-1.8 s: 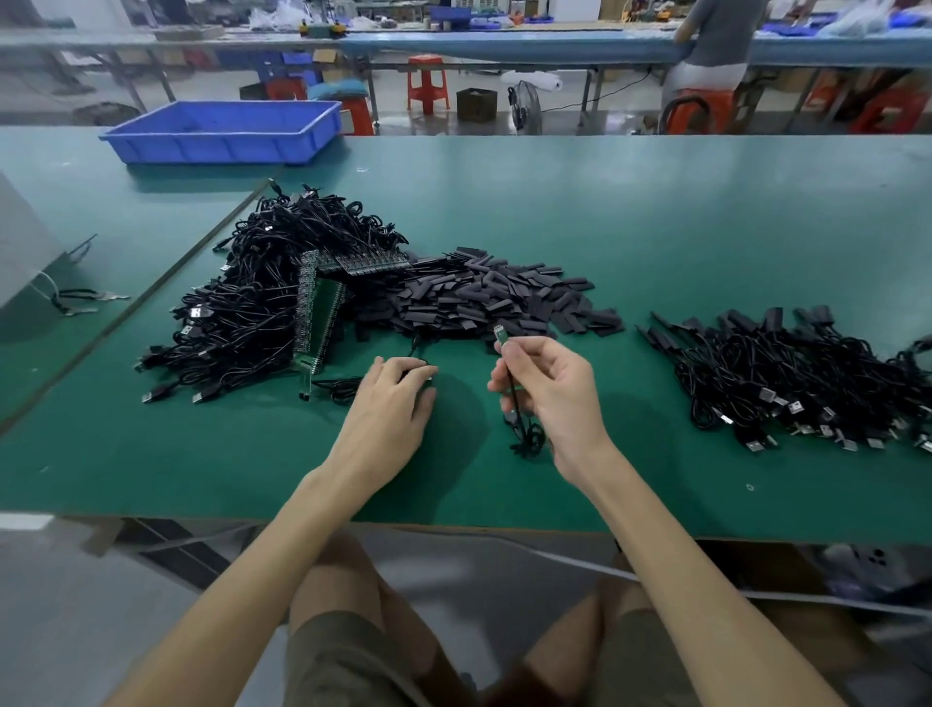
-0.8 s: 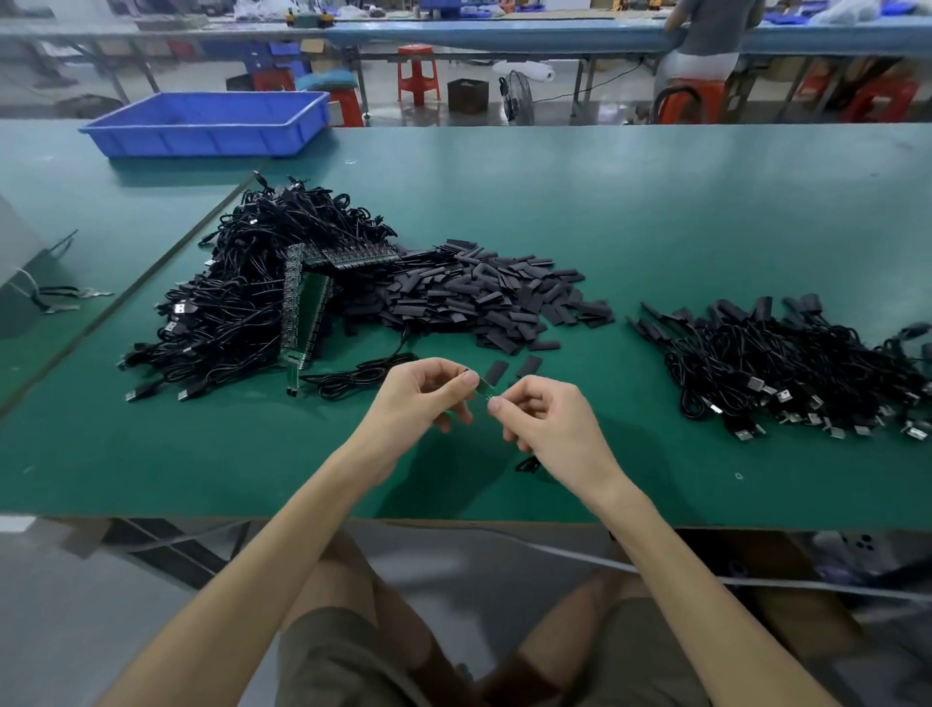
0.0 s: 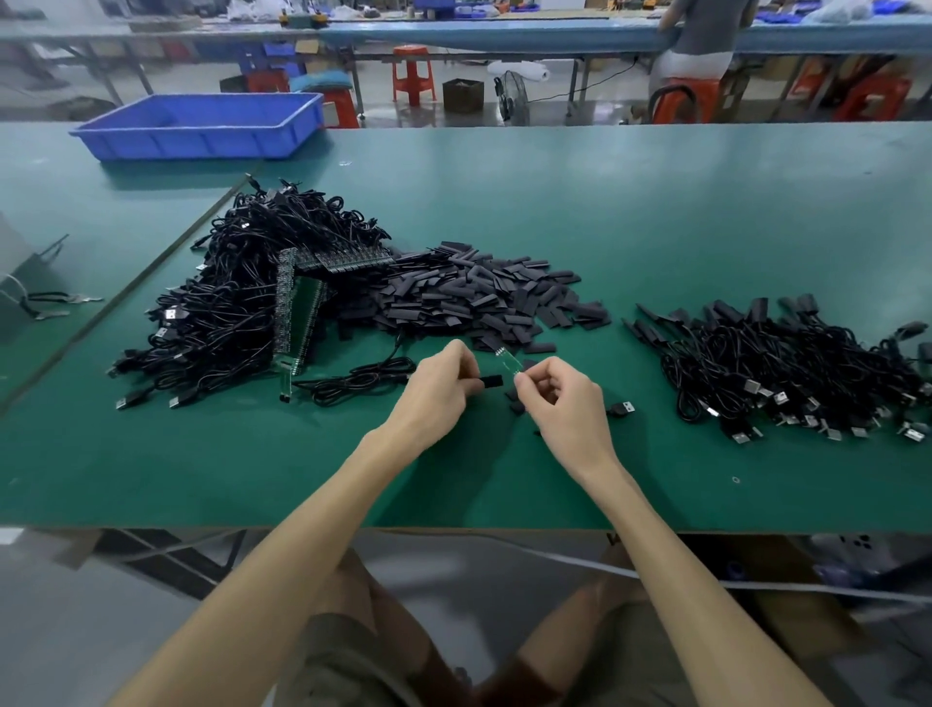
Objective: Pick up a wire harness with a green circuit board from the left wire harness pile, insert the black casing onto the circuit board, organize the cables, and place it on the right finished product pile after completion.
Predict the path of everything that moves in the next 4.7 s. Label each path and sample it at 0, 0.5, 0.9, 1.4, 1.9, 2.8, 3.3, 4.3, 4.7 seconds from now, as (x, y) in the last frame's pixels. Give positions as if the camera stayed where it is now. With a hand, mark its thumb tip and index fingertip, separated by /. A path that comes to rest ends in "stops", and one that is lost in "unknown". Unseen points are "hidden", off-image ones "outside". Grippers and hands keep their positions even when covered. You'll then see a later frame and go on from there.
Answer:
black USB cable with green circuit board: (556, 405) (541, 406) (539, 407) (542, 407) (542, 410) (543, 414) (544, 417) (540, 413) (537, 412)
flat black casing sleeve: (489, 382) (482, 391) (483, 392) (477, 397) (475, 391) (469, 384) (468, 392) (479, 406) (478, 410)
left hand: (474, 382)/(471, 378) (473, 393)/(484, 394) (478, 397)/(494, 394) (485, 406)/(492, 394) (469, 396)/(476, 386) (455, 393)/(468, 378) (445, 395)/(472, 381) (472, 413)/(481, 398) (472, 413)/(481, 400)
right hand: (518, 376)/(522, 392) (491, 390)/(500, 398) (491, 388)/(499, 403) (489, 395)/(499, 397) (505, 378)/(499, 397) (505, 389)/(516, 416) (499, 397)/(512, 422) (491, 403)/(502, 429) (491, 394)/(498, 428)

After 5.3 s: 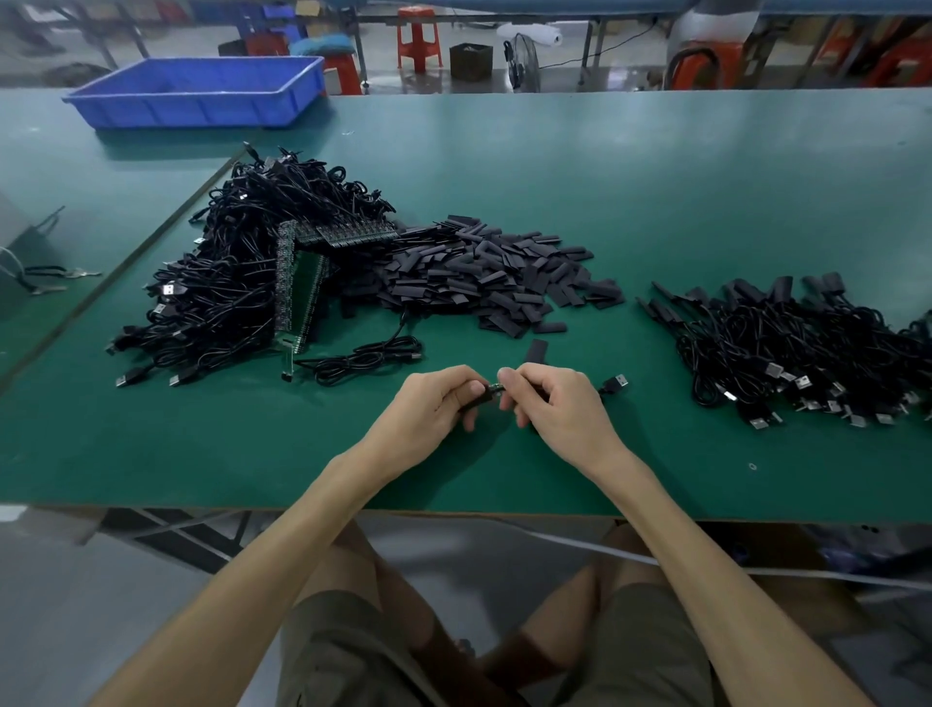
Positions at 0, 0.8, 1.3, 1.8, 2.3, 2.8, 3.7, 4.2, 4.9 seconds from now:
left hand: (475, 380)/(485, 401) (482, 398)/(487, 375) (482, 401)/(485, 383) (485, 399)/(488, 381) (485, 399)/(488, 376) (486, 399)/(489, 382) (485, 402)/(488, 379) (482, 393)/(481, 374) (486, 398)/(487, 381)
right hand: (502, 367)/(508, 409) (502, 378)/(500, 395) (504, 381)/(500, 393) (506, 381)/(502, 393) (508, 377)/(504, 388) (504, 384)/(504, 393) (504, 379)/(503, 392) (514, 366)/(506, 381) (505, 377)/(503, 395)

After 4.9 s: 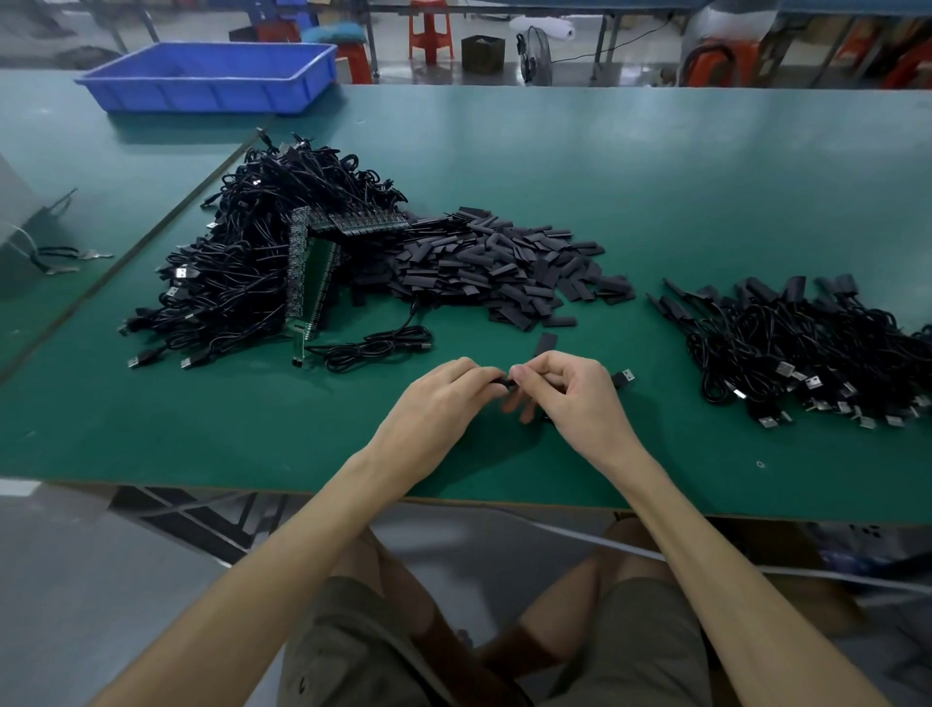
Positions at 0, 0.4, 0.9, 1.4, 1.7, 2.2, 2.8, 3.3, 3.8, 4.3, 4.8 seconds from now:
flat black casing sleeve: (502, 382) (494, 377) (492, 374) (492, 365) (493, 367) (486, 380) (501, 385) (500, 379) (500, 383) (500, 369) (498, 368)
left hand: (496, 389)/(497, 372) (498, 387)/(496, 370) (475, 374)/(477, 371) (469, 360)/(475, 361) (469, 362)/(476, 363) (490, 387)/(497, 367) (495, 389)/(504, 381) (491, 378)/(498, 385) (493, 385)/(501, 385) (471, 359)/(490, 360) (473, 359)/(488, 359)
right hand: (515, 369)/(513, 386) (509, 377)/(512, 377) (509, 380)/(517, 378) (516, 368)/(521, 372) (516, 367)/(521, 373) (510, 373)/(515, 381) (511, 378)/(517, 385) (512, 382)/(513, 378) (507, 386)/(511, 384) (517, 375)/(521, 371) (515, 373)/(519, 370)

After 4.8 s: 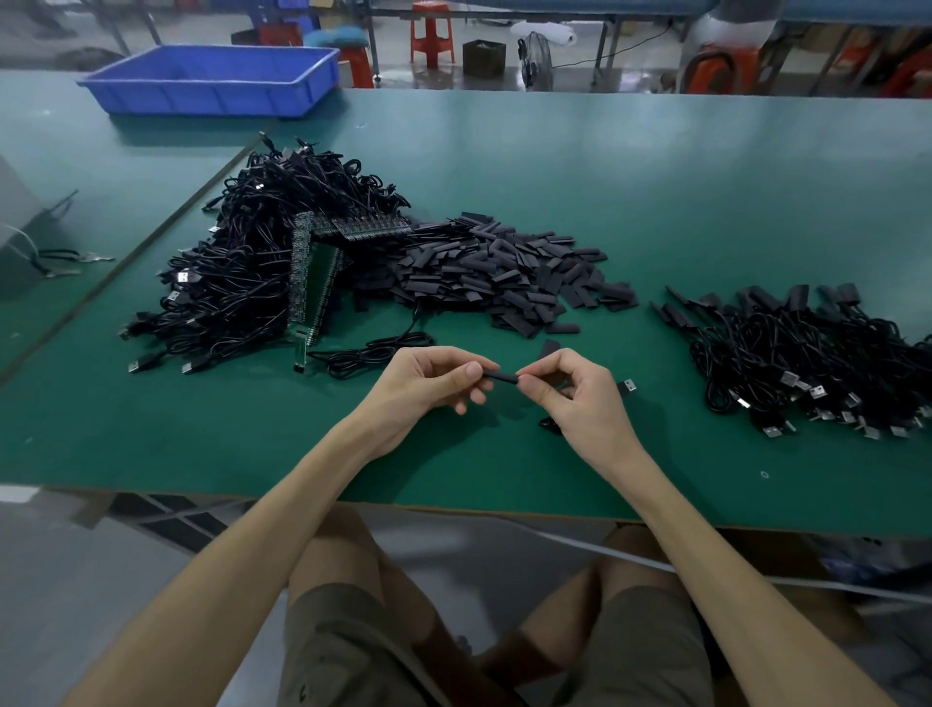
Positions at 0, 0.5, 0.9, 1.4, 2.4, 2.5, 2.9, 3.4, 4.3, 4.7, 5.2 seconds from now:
black USB cable with green circuit board: (555, 413) (559, 401) (634, 405) (645, 406) (703, 366) stops
flat black casing sleeve: (502, 376) (495, 379) (600, 337) (576, 350) (660, 315) stops
black USB cable with green circuit board: (364, 357) (364, 357) (389, 349) (399, 356) (410, 352) (417, 351) (464, 374) (470, 386) (472, 361) (473, 377) (479, 378)
black USB cable with green circuit board: (384, 346) (384, 346) (401, 344) (408, 347) (417, 343) (425, 342) (469, 364) (474, 378) (460, 362) (464, 379) (446, 355)
flat black casing sleeve: hidden hidden (539, 372) (539, 372) (539, 372) (539, 372) (492, 402) (476, 411) (441, 431) stops
flat black casing sleeve: hidden hidden (545, 383) (545, 383) (545, 383) (545, 383) (501, 414) (458, 442) stops
left hand: (477, 367)/(492, 367) (478, 372)/(491, 367) (391, 341)/(381, 321) (419, 362)/(393, 337) (425, 363)/(404, 345) (438, 362)/(415, 343) (478, 384)/(471, 355) (482, 396)/(478, 363) (454, 334)/(458, 355) (463, 346)/(467, 363) (446, 319)/(453, 346)
right hand: (519, 381)/(523, 378) (509, 385)/(508, 381) (608, 347)/(612, 344) (581, 405)/(578, 361) (622, 352)/(630, 329) (626, 351)/(631, 329) (505, 372)/(507, 348) (499, 371)/(495, 366) (515, 350)/(503, 345) (487, 377)/(490, 377) (493, 374)/(498, 365)

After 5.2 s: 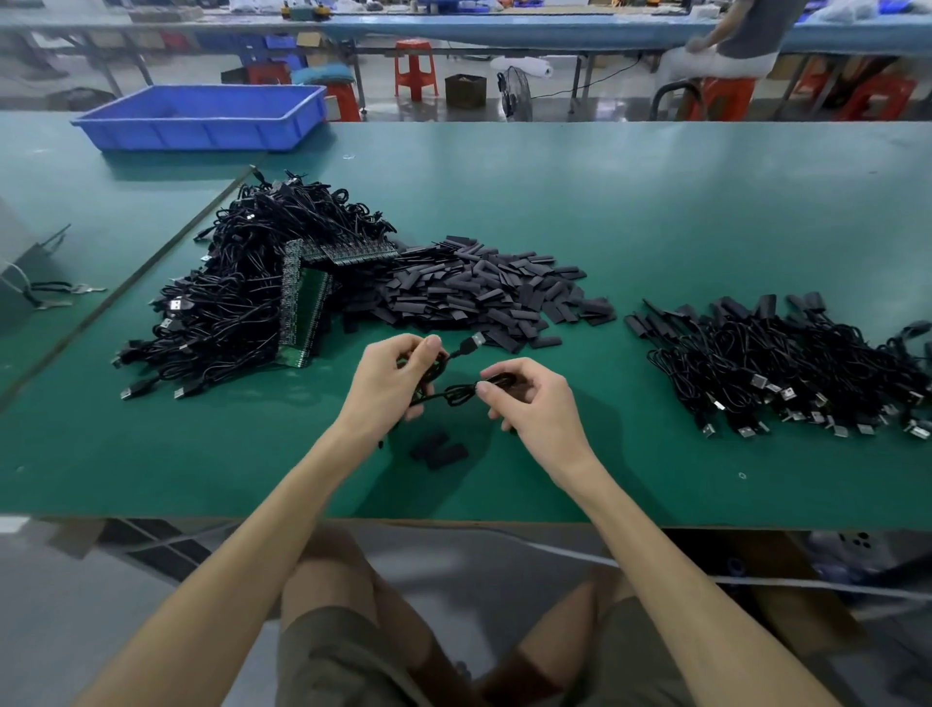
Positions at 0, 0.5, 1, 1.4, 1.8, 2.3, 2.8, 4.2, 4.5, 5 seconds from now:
black USB cable with green circuit board: (466, 391) (480, 373) (488, 368) (513, 390) (525, 392) (524, 395) (543, 400) (546, 411) (546, 412) (561, 414)
black USB cable with green circuit board: (434, 370) (460, 374) (460, 356) (493, 387) (516, 389) (516, 394) (522, 395) (503, 395) (491, 379) (440, 357)
left hand: (434, 336)/(441, 362) (430, 409)/(430, 367) (417, 356)/(415, 344) (463, 386)/(471, 377) (452, 383)/(467, 357) (468, 389)/(466, 392) (475, 387)/(471, 391) (474, 372)/(481, 364) (470, 350)/(476, 343) (397, 308)/(401, 305)
right hand: (480, 388)/(485, 379) (513, 361)/(517, 375) (476, 390)/(491, 365) (493, 365)/(480, 373) (484, 381)/(480, 386) (480, 387)/(487, 396) (488, 381)/(496, 392) (487, 382)/(482, 371) (478, 394)/(489, 347) (487, 388)/(494, 379)

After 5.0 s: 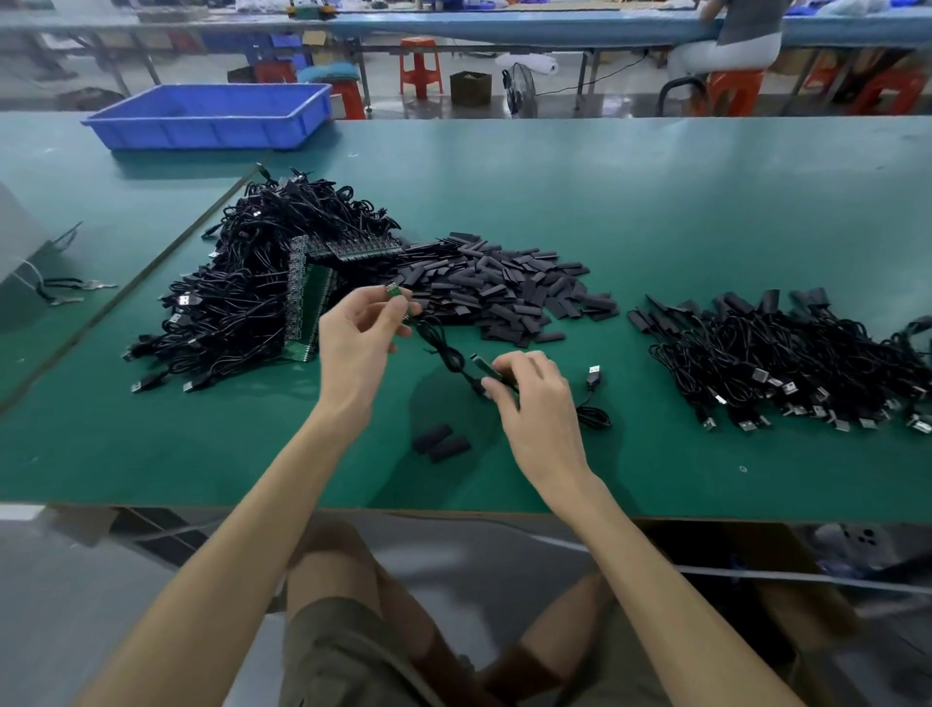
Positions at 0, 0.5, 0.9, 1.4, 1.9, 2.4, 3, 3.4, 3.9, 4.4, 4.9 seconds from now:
black USB cable with green circuit board: (441, 347) (394, 354) stops
flat black casing sleeve: (431, 437) (431, 437) (447, 425) (443, 429) (467, 413) (467, 410) (474, 381) (473, 379) (476, 383) (456, 372) (453, 377)
left hand: (401, 302)/(404, 299) (417, 395)/(404, 384) (451, 419)/(440, 410) (467, 444)/(443, 423) (463, 413)/(455, 395) (480, 414)/(466, 404) (473, 387)/(476, 376) (463, 377)/(468, 371) (476, 391)/(485, 373) (450, 382)/(455, 371) (429, 383)/(451, 373)
right hand: (489, 380)/(496, 372) (496, 375)/(486, 358) (489, 380)/(482, 367) (481, 383)/(476, 378) (486, 382)/(479, 378) (495, 375)/(487, 369) (500, 373)/(488, 367) (499, 367)/(485, 378) (492, 372)/(486, 385) (492, 373)/(479, 385) (486, 380)/(488, 391)

